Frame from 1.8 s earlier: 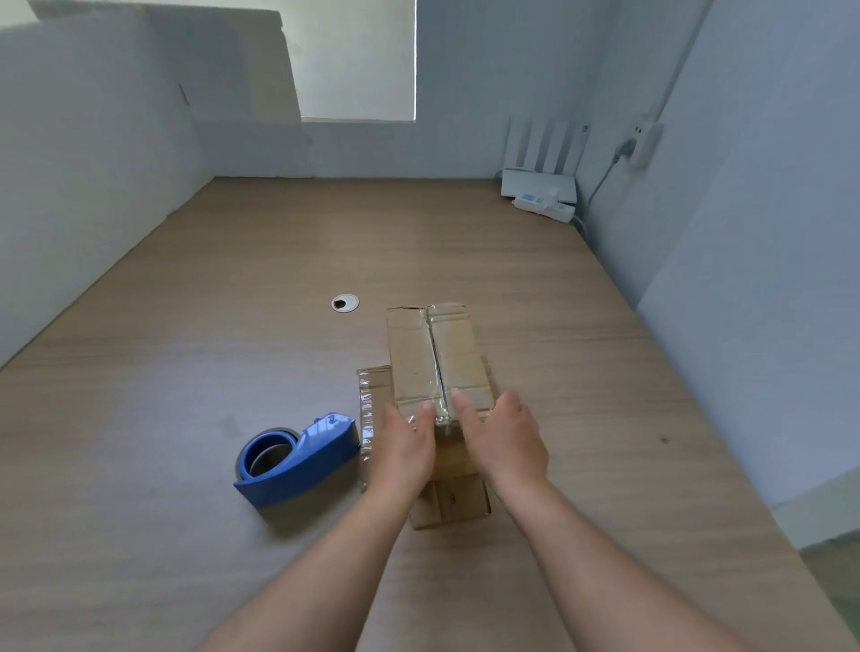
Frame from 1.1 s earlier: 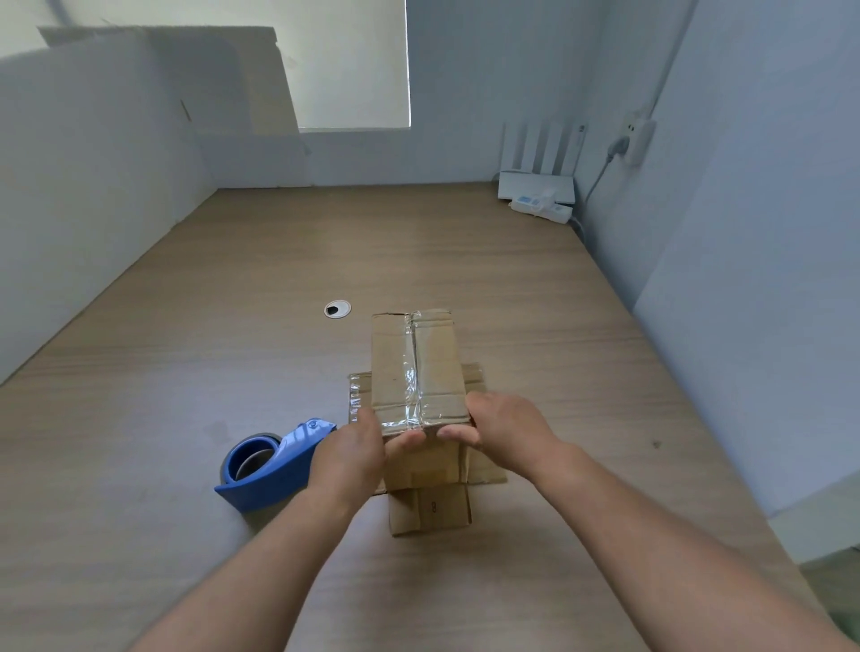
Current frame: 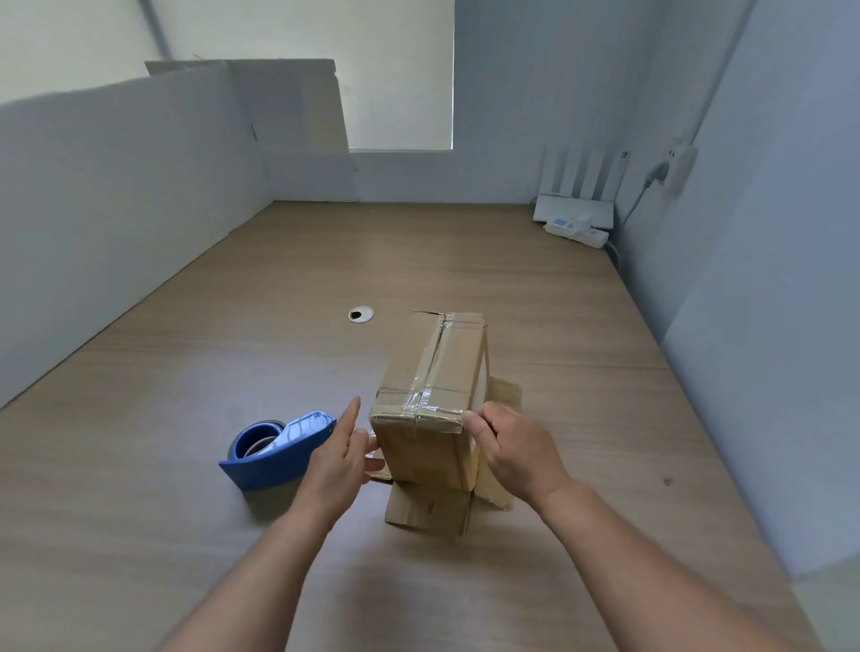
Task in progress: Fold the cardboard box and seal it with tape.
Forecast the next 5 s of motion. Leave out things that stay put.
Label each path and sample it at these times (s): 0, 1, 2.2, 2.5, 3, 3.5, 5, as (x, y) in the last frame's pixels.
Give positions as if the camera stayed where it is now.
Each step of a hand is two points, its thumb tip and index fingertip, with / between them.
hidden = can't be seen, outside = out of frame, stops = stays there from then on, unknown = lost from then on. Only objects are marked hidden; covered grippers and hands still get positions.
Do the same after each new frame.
brown cardboard box: (434, 407) (444, 401) (454, 390) (472, 387) (476, 389) (469, 363) (430, 395)
left hand: (362, 424)/(361, 394) (390, 432)/(396, 389) (421, 422)/(403, 408) (402, 358)/(367, 336) (441, 326)/(417, 309) (448, 358)/(386, 319) (312, 440)/(285, 429)
right hand: (459, 411)/(476, 434) (474, 447)/(489, 440) (490, 412)/(504, 411) (530, 407)/(532, 403) (544, 401)/(538, 392) (519, 369)/(525, 395) (457, 400)/(489, 398)

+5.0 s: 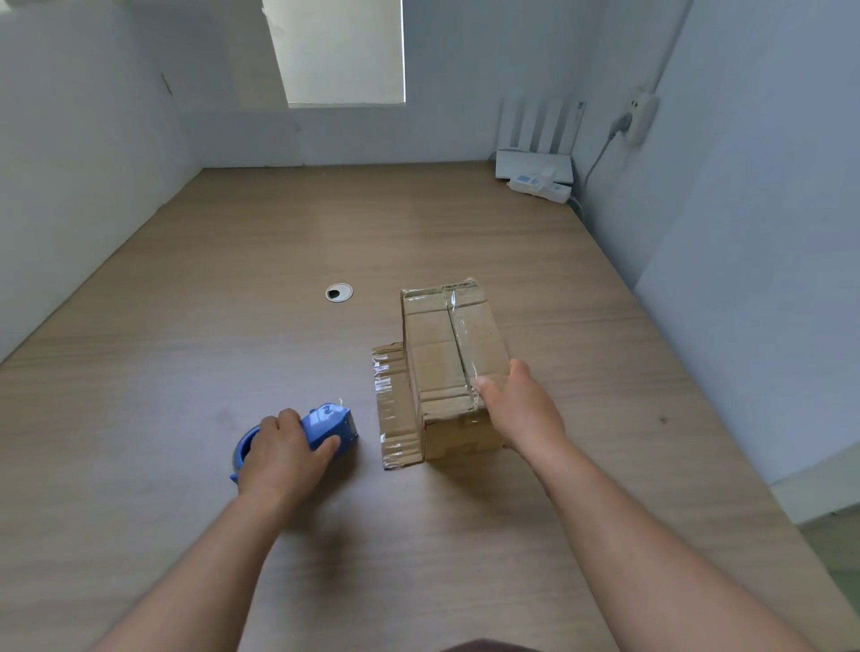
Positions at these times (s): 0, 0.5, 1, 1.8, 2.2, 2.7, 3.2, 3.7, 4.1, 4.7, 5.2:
brown cardboard box: (447, 372) (450, 376) (460, 374) (468, 374) (468, 374) (468, 374) (468, 374) (463, 367) (448, 364) (445, 368) (442, 369)
blue tape dispenser: (298, 441) (319, 421) (396, 358) (418, 367) (331, 400) (349, 400) (356, 406) (363, 407) (316, 408) (311, 416) (321, 430)
left hand: (330, 435)/(295, 428) (332, 426)/(310, 419) (396, 389)/(382, 364) (415, 384)/(406, 366) (343, 404)/(324, 401) (373, 397)/(344, 402) (386, 397)/(353, 404) (394, 395)/(360, 406) (356, 395)/(321, 416) (326, 403)/(316, 430) (360, 409)/(321, 421)
right hand: (482, 375)/(508, 368) (484, 375)/(508, 375) (477, 374)/(501, 362) (479, 331)/(482, 342) (543, 355)/(552, 371) (542, 386)/(551, 406) (518, 394)/(527, 410) (496, 377)/(511, 395) stops

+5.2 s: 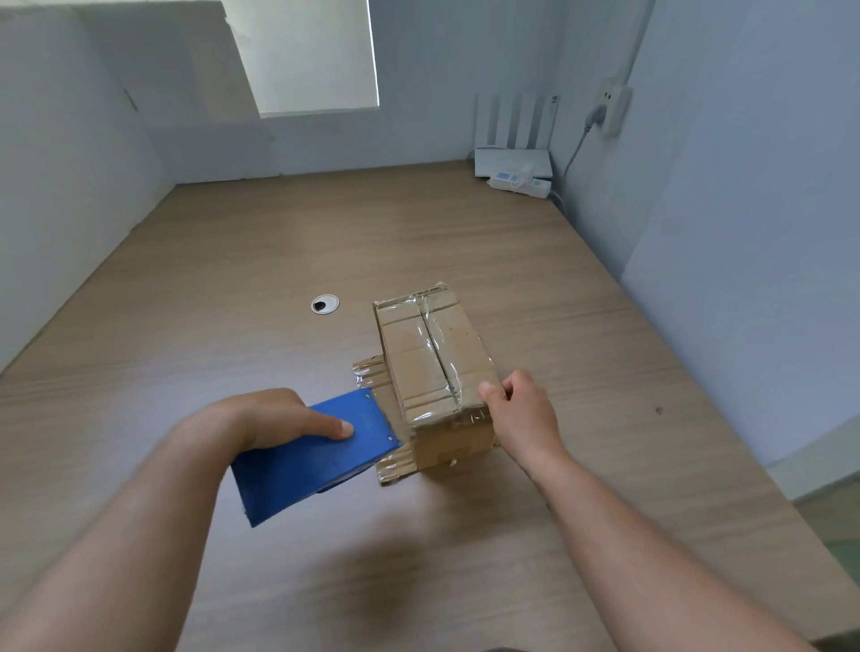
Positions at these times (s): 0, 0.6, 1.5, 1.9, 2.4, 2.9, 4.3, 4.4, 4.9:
brown cardboard box: (434, 380) (432, 389) (431, 379) (443, 378) (445, 379) (446, 370) (439, 356) (439, 355) (438, 345)
blue tape dispenser: (313, 454) (286, 433) (293, 468) stops
left hand: (354, 427)/(314, 442) (299, 438)/(277, 429) (436, 388)/(383, 396) (406, 383)/(409, 403) (414, 419)/(416, 401) (395, 401)/(393, 411) (400, 395)/(383, 407) (401, 393)/(384, 407) (399, 317)/(400, 327)
right hand: (485, 381)/(501, 400) (484, 381)/(499, 397) (459, 376)/(497, 395) (489, 369)/(508, 401) (482, 399)/(506, 400) (500, 394)/(495, 398) (472, 389)/(498, 391) (477, 391)/(502, 392) (462, 296)/(462, 336)

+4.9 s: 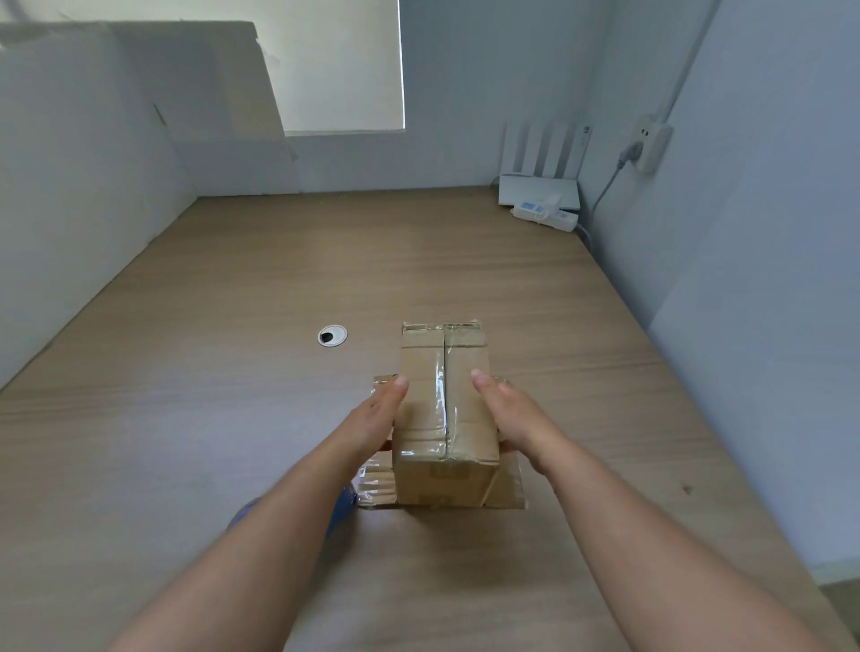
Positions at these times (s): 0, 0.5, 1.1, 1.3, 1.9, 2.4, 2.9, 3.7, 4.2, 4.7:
brown cardboard box: (443, 417) (458, 310) (463, 432) (465, 441) (476, 464) (487, 565) outside hidden hidden hidden
left hand: (404, 374)/(406, 378) (364, 279)/(408, 319) (416, 401)/(401, 399) (418, 415)/(418, 398) (414, 451)/(415, 428) (405, 623)/(370, 557) unknown
right hand: (474, 360)/(472, 392) (529, 361)/(506, 329) (541, 389)/(522, 388) (525, 411)/(516, 450) (552, 445)/(531, 437) (597, 495)/(558, 522) outside unknown

